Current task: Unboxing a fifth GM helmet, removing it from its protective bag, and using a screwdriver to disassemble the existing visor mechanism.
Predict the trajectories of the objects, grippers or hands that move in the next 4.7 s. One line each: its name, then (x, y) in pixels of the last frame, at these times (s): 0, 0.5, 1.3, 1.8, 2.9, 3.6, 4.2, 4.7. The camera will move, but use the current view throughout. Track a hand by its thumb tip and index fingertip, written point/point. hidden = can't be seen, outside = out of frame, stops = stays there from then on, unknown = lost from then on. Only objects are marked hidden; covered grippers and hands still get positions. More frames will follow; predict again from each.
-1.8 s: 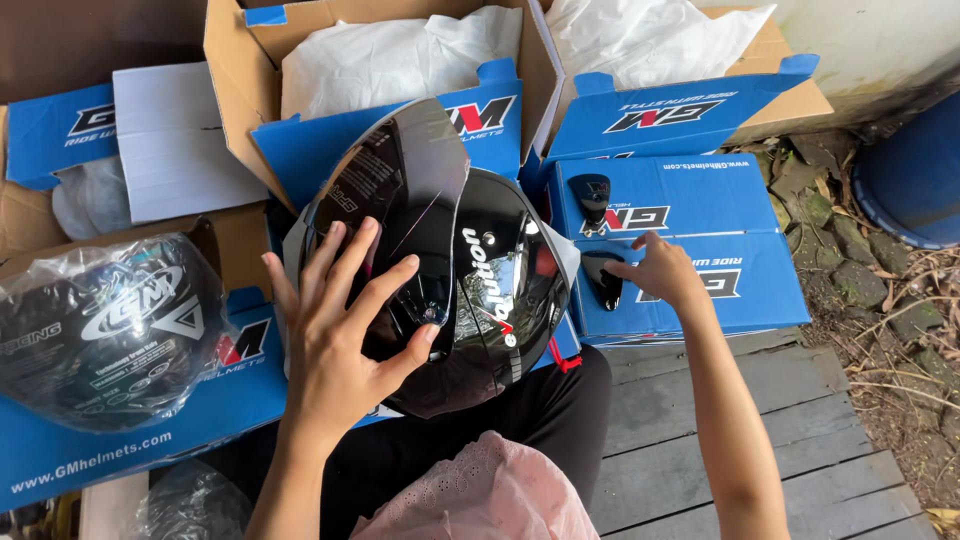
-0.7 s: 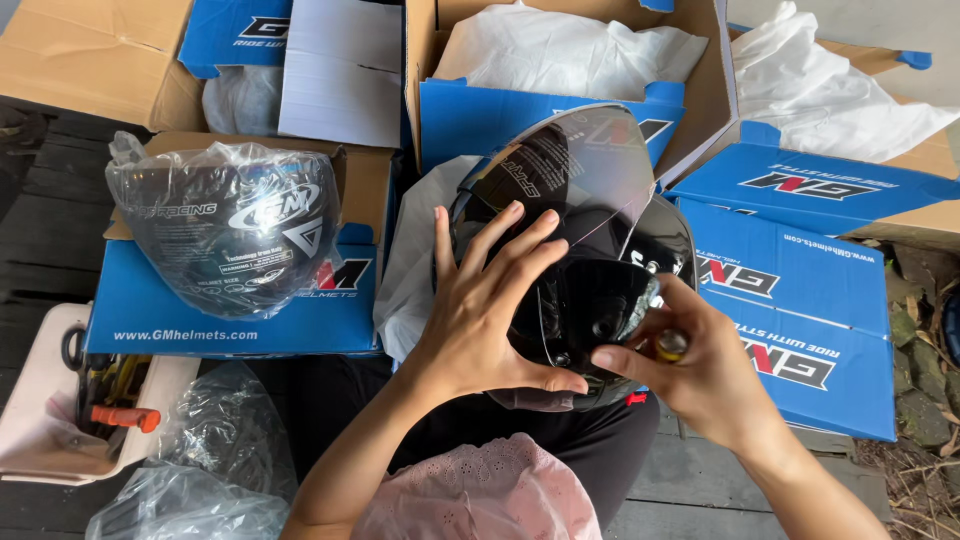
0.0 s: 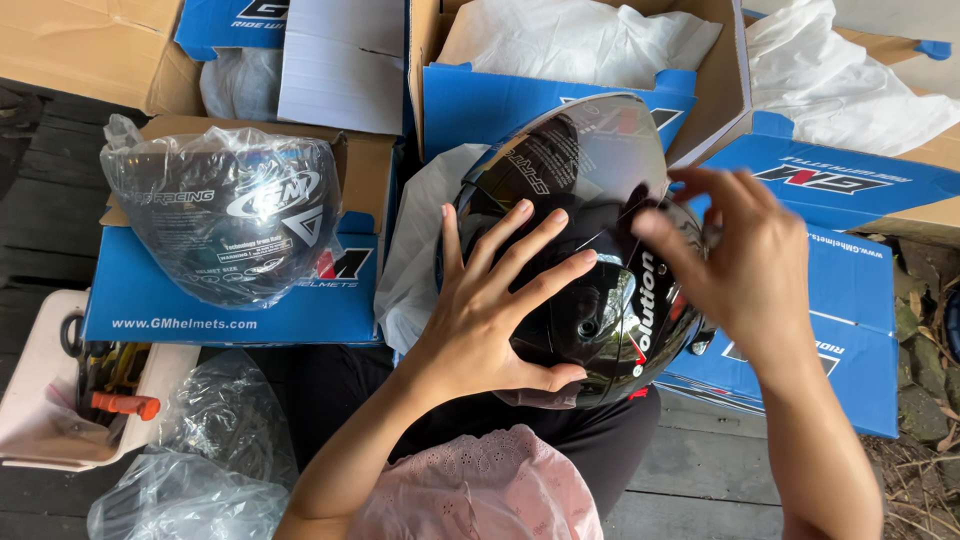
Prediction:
glossy black helmet: (578, 278) (576, 274) (579, 270) (580, 270) (610, 278) (610, 275) (595, 275) (588, 270)
tinted helmet visor: (574, 165) (573, 166) (573, 160) (572, 158) (617, 161) (623, 163) (609, 161) (600, 156)
black visor side cover: (578, 307) (577, 310) (579, 299) (576, 299) (597, 276) (611, 295) (599, 290) (584, 283)
left hand: (590, 381)/(591, 266) (585, 382)/(587, 268) (594, 372)/(586, 255) (591, 368)/(585, 258) (609, 349)/(614, 239) (613, 369)/(633, 257) (608, 361)/(621, 250) (604, 352)/(614, 237)
right hand: (634, 238)/(668, 190) (634, 157)/(657, 200) (629, 146)/(665, 188) (624, 146)/(667, 189) (726, 280)/(733, 264) (707, 282)/(706, 276) (770, 269)/(746, 264) (622, 298)/(620, 290)

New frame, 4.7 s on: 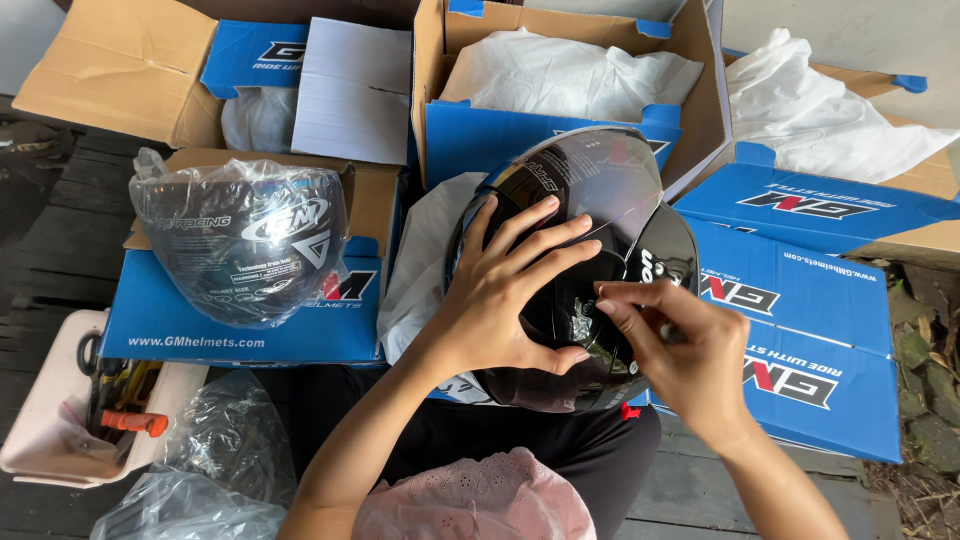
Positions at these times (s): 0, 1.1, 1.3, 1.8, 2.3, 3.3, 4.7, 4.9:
black visor side cover: (573, 300) (576, 284) (575, 285) (575, 283) (576, 278) (591, 274) (583, 256) (585, 255)
yellow-handled screwdriver: hidden hidden (742, 335) (707, 327) (708, 319) (724, 257) (709, 217) (711, 216)
small silver screw: (600, 303) (589, 299) (586, 300) (579, 333) (604, 338) (607, 308) (598, 280) (600, 276)
left hand: (592, 365)/(599, 257) (588, 356)/(595, 252) (586, 357)/(592, 255) (587, 352)/(591, 249) (587, 351)/(597, 246) (609, 347)/(609, 244) (602, 321)/(596, 222) (603, 322)/(597, 223)
right hand: (608, 314)/(606, 307) (612, 320)/(605, 317) (807, 263)/(822, 266) outside (898, 269)/(862, 228) (699, 196)/(792, 199) (739, 226)/(744, 152) (683, 169)/(802, 153)

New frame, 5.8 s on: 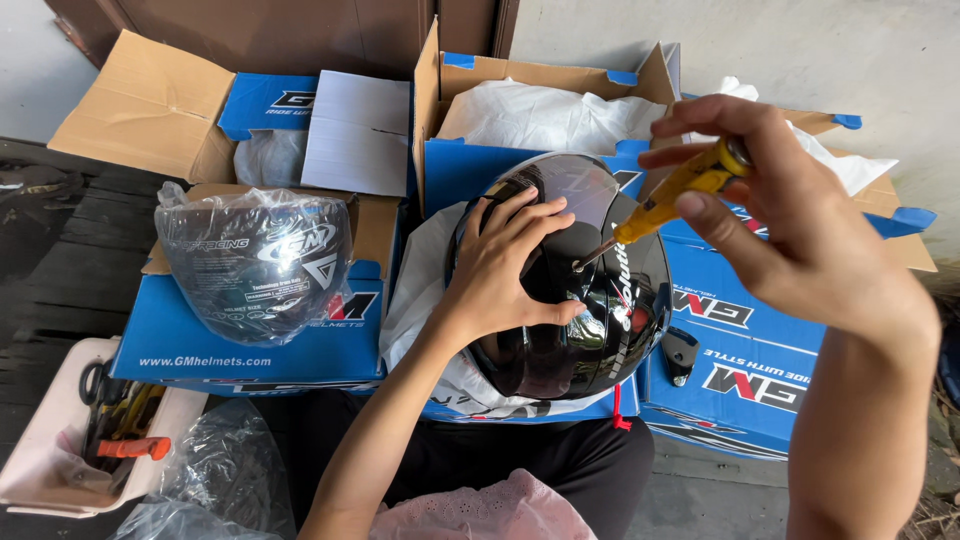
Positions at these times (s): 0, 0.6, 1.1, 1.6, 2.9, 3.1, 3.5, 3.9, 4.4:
yellow-handled screwdriver: (663, 206) (656, 211) (662, 226) (655, 221) (650, 210) (652, 215) (650, 209) (638, 202) (653, 205)
right hand: (686, 204)/(682, 139) (676, 215)/(654, 167) (652, 191)/(714, 180) (660, 163)/(725, 167) (640, 194)/(696, 154) (653, 180)/(709, 165) (623, 240)/(694, 152) (636, 226)/(663, 155) (619, 199)/(704, 158)

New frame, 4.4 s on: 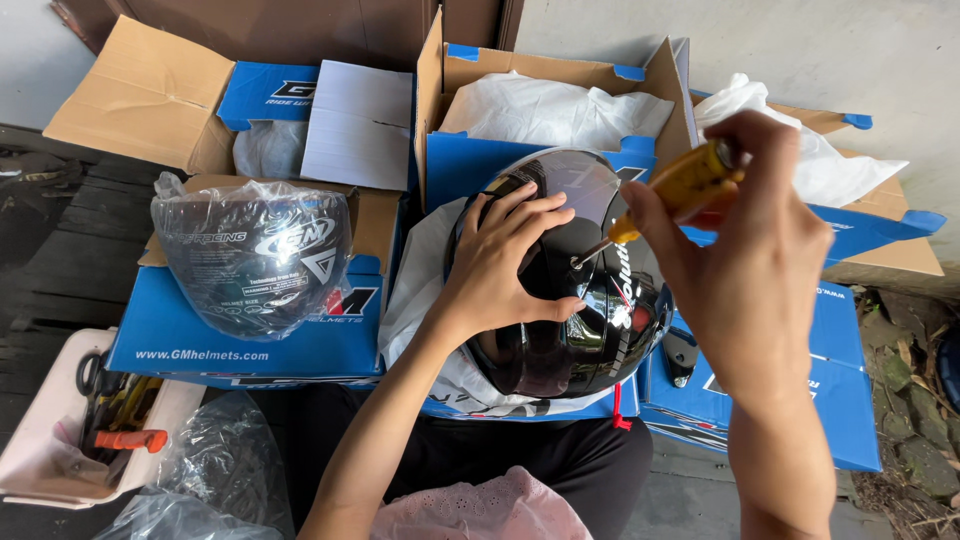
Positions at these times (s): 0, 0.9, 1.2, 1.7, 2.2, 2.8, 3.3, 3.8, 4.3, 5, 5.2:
yellow-handled screwdriver: (660, 201) (645, 199) (652, 201) (659, 208) (655, 197) (660, 200) (657, 196) (650, 192) (636, 181) (643, 186) (640, 191)
right hand: (625, 195)/(715, 153) (667, 211)/(649, 137) (613, 218)/(694, 158) (682, 224)/(679, 146) (654, 202)/(700, 114) (652, 171)/(713, 151) (618, 203)/(700, 142) (646, 189)/(689, 147) (648, 209)/(659, 116) (661, 193)/(674, 125) (643, 201)/(675, 144)

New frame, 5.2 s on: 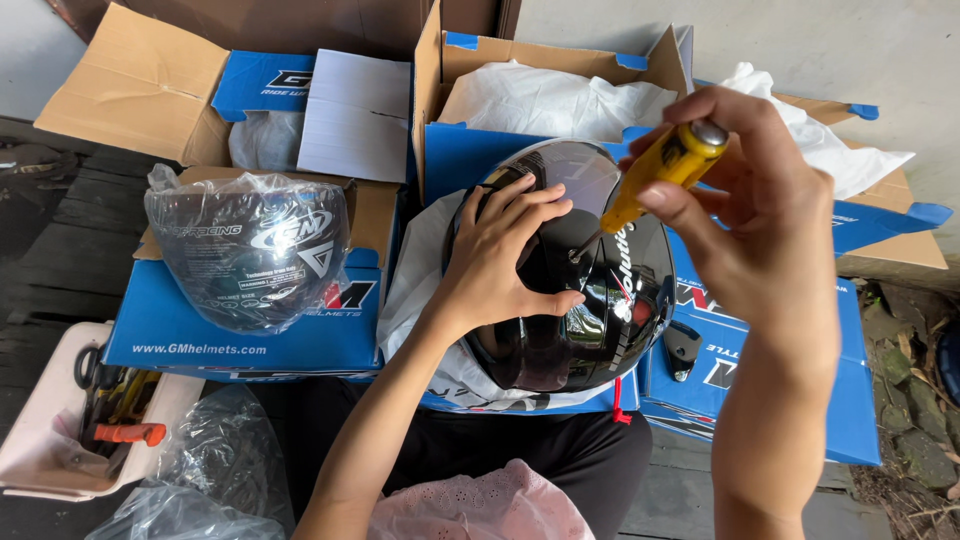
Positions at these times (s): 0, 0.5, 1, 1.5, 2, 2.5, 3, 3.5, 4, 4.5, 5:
glossy black helmet: (558, 272) (558, 272) (555, 271) (555, 273) (554, 272) (584, 277) (578, 270) (521, 279) (530, 300) (525, 288) (518, 289)
tinted helmet visor: (562, 180) (562, 181) (562, 179) (564, 180) (553, 179) (602, 190) (590, 144) (503, 170) (532, 194) (533, 189) (547, 207)
black visor side cover: (562, 246) (561, 246) (558, 247) (558, 251) (556, 243) (636, 264) hidden hidden hidden hidden hidden
yellow-handled screwdriver: (645, 183) (649, 188) (638, 197) (636, 201) (670, 290) (715, 337) (637, 421) (562, 424) (658, 385) (604, 264) (607, 295)
small silver screw: (574, 255) (573, 256) (572, 257) (572, 259) (559, 254) (639, 276) hidden hidden hidden hidden hidden
left hand: (584, 309)/(573, 220) (583, 307)/(573, 218) (580, 310)/(571, 219) (581, 312)/(571, 221) (563, 308)/(555, 210) (464, 254)/(491, 270) (539, 260)/(483, 191) (613, 285)/(561, 210) (551, 244)/(537, 244) (500, 190)/(468, 175) (497, 169)/(475, 205)
right hand: (647, 193)/(682, 133) (668, 208)/(666, 130) (601, 208)/(676, 146) (611, 227)/(676, 158) (613, 316)/(651, 240) (663, 341)/(697, 284) (641, 360)/(640, 355) (550, 372)/(554, 357) (638, 354)/(646, 337) (553, 272)/(558, 227) (574, 273)/(568, 269)

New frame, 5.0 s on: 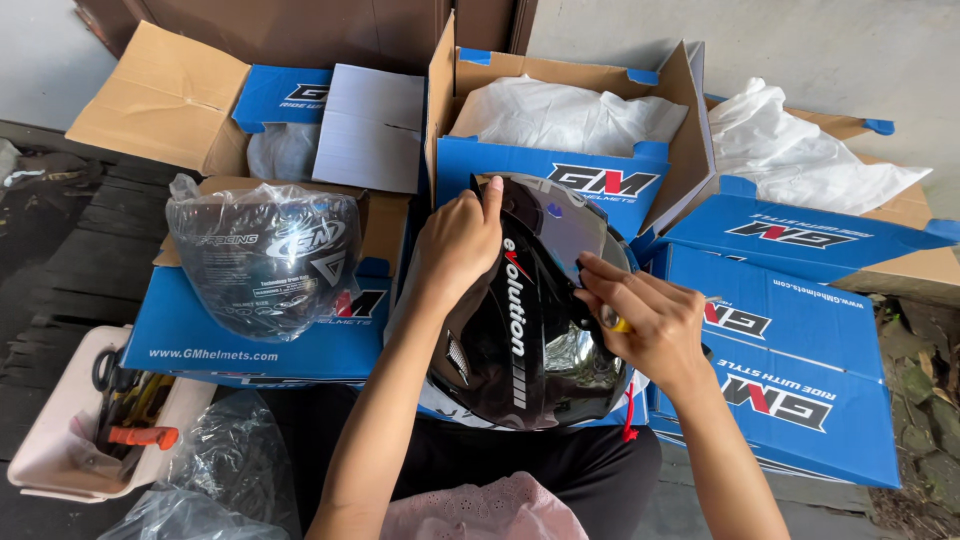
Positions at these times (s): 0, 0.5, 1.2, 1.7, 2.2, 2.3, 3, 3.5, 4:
glossy black helmet: (525, 309) (526, 315) (531, 319) (532, 321) (532, 318) (531, 319) (565, 327) (568, 329) (534, 326)
tinted helmet visor: (555, 228) (564, 233) (566, 230) (569, 232) (578, 235) (577, 235) (582, 238) (582, 238) (562, 235)
black visor side cover: hidden hidden hidden hidden hidden hidden (704, 361) (703, 364) (717, 328)
yellow-handled screwdriver: (614, 318) (629, 335) (632, 357) (633, 363) (629, 353) (628, 356) (727, 387) (730, 385) (745, 397)
left hand: (506, 190)/(484, 224) (558, 226)/(493, 215) (548, 230)/(497, 216) (557, 240)/(498, 215) (565, 247)/(544, 214) (568, 257)/(550, 262) (561, 262)/(565, 258) (561, 263)/(566, 267) (558, 263)/(547, 267)
right hand: (580, 295)/(574, 292) (575, 327)/(582, 324) (583, 342)/(580, 340) (587, 344)/(585, 344) (584, 337)/(585, 341) (584, 339)/(586, 343) (696, 381)/(726, 381) (686, 383)/(719, 379) (717, 362)/(728, 355)

